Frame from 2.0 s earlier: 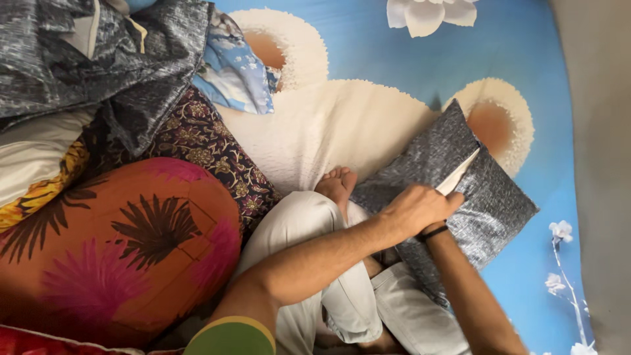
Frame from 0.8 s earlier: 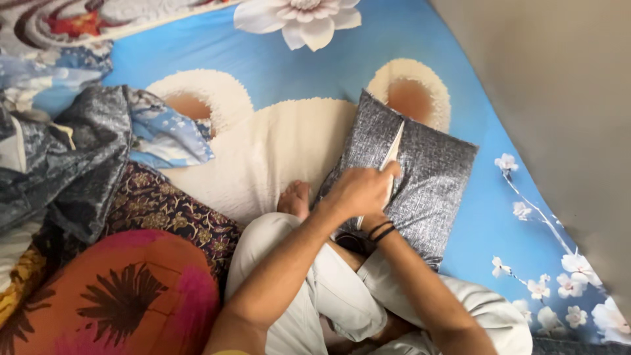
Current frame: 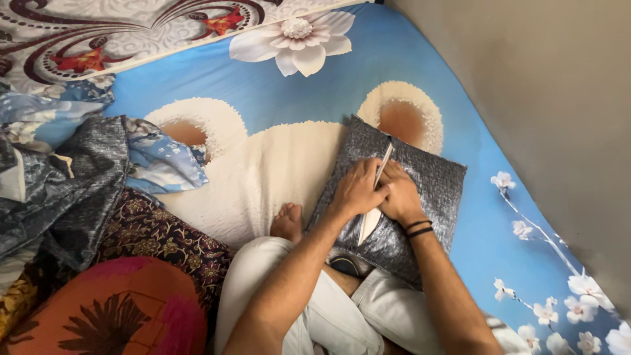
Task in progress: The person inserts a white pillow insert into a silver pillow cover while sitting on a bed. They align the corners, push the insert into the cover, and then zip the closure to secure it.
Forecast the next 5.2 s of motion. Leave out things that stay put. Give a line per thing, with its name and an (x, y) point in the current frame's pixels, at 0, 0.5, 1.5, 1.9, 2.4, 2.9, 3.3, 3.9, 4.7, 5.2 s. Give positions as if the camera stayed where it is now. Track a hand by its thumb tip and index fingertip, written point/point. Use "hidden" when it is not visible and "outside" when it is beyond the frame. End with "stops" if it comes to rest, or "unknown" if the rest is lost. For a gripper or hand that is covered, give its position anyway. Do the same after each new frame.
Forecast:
small silver-covered pillow: (389, 199) (380, 198) (390, 195) (389, 199) (387, 208) (392, 210) (385, 212) (386, 219) (382, 218) (390, 213)
left hand: (386, 187)/(376, 161) (373, 162)/(375, 155) (380, 164)/(388, 156) (390, 177)/(397, 162) (379, 145)/(374, 129) (398, 176)/(388, 150) (357, 184)/(352, 153) (360, 255)/(365, 215) (354, 234)/(364, 230) (352, 247)/(358, 212)
right hand: (374, 190)/(372, 169) (370, 187)/(367, 166) (367, 158)/(365, 156) (372, 158)/(372, 148) (366, 204)/(370, 178) (370, 235)/(389, 214) (384, 239)/(390, 215) (385, 211)/(392, 213) (384, 238)/(389, 235) (371, 234)/(380, 235)

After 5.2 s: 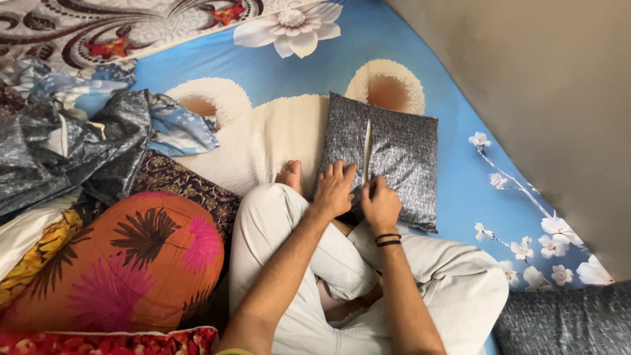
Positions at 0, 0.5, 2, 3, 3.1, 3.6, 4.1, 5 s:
left hand: (351, 196)/(353, 165) (357, 194)/(352, 161) (360, 153)/(360, 132) (356, 158)/(363, 156) (342, 149)/(347, 147) (350, 174)/(349, 171) (341, 136)/(341, 128) (365, 137)/(362, 118)
right hand: (366, 184)/(373, 185) (367, 198)/(365, 194) (361, 173)/(370, 156) (365, 159)/(365, 157) (385, 155)/(383, 150) (391, 167)/(409, 152) (369, 145)/(379, 130) (399, 142)/(406, 128)

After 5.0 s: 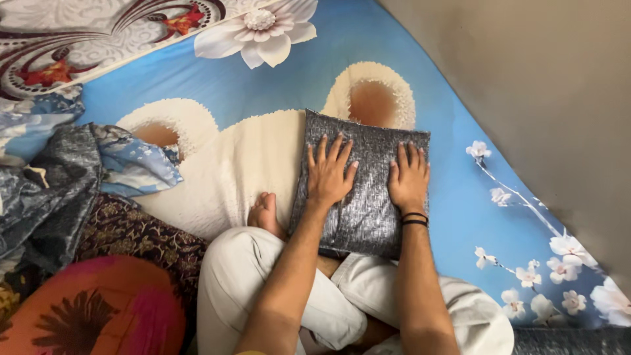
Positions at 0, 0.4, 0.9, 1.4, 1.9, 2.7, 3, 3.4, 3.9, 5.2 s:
small silver-covered pillow: (362, 187) (362, 192) (361, 199) (359, 197) (381, 181) (363, 196) (364, 199) (362, 198) (364, 201) (384, 208)
left hand: (352, 162)/(348, 139) (342, 165)/(352, 146) (321, 175)/(308, 155) (303, 174)/(297, 164) (311, 170)/(310, 168) (357, 181)/(361, 156) (358, 196)/(359, 164) (354, 174)/(350, 147) (359, 201)/(364, 171) (295, 161)/(305, 156)
right hand: (393, 163)/(401, 144) (381, 164)/(386, 144) (399, 190)/(395, 182) (412, 191)/(418, 190) (455, 182)/(459, 176) (360, 166)/(369, 148) (360, 188)/(370, 166) (384, 169)/(397, 148) (361, 185)/(367, 158) (455, 204)/(466, 191)

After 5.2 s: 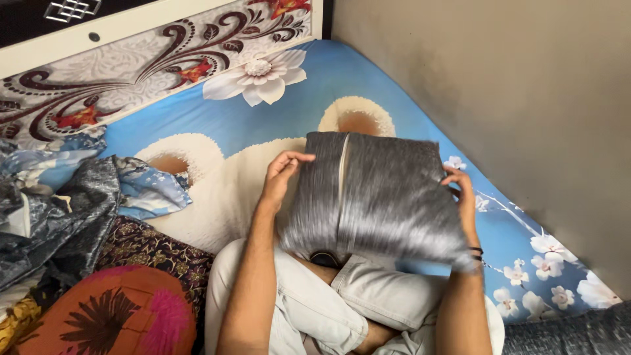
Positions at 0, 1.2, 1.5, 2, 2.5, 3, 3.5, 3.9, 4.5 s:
small silver-covered pillow: (373, 197) (381, 203) (373, 204) (381, 196) (366, 191) (368, 193) (367, 197) (359, 195) (357, 196)
left hand: (297, 161)/(305, 157) (356, 188)/(363, 173) (353, 158)/(348, 140) (340, 162)/(326, 156) (321, 212)/(309, 200) (321, 200)/(317, 191) (314, 202)/(320, 190) (320, 210)/(316, 190) (314, 202)/(318, 196)
right hand: (434, 193)/(441, 181) (356, 228)/(362, 206) (399, 256)/(415, 240) (405, 226)/(428, 201) (424, 218)/(430, 205) (422, 202)/(431, 195) (323, 221)/(319, 215) (319, 218)/(317, 201) (321, 196)/(318, 195)

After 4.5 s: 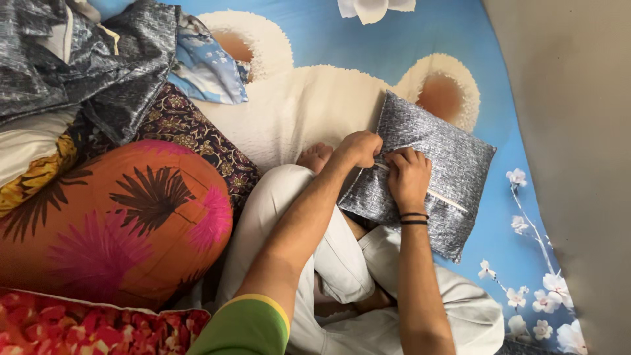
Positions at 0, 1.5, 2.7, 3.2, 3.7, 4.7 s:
small silver-covered pillow: (424, 175) (418, 168) (423, 172) (420, 172) (426, 170) (408, 171)
left hand: (366, 158)/(374, 154) (432, 212)/(441, 211) (456, 215)/(470, 209) (457, 214)/(468, 205) (461, 212)/(469, 202) (454, 208)/(462, 197)
right hand: (390, 160)/(387, 157) (454, 208)/(456, 198) (468, 208)/(468, 204) (465, 206)/(466, 203) (479, 210)/(479, 206) (446, 202)/(449, 200)

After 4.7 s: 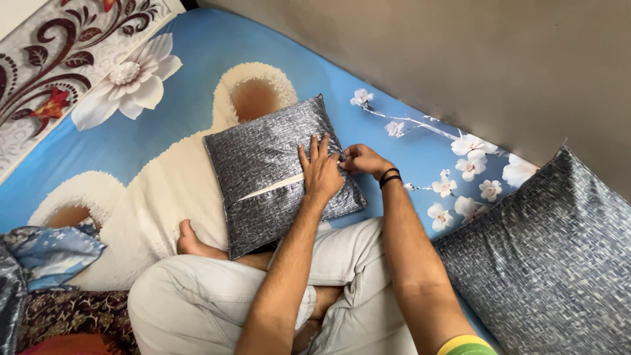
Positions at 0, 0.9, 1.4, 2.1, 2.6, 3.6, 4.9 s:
left hand: (335, 172)/(336, 157) (332, 157)/(334, 151) (328, 162)/(330, 154) (328, 155)/(334, 149) (338, 166)/(335, 160) (334, 157)/(334, 155) (323, 159)/(332, 159)
right hand: (342, 165)/(344, 161) (343, 156)/(342, 158) (344, 154)/(345, 155) (342, 152)/(344, 150) (340, 163)/(347, 161) stops

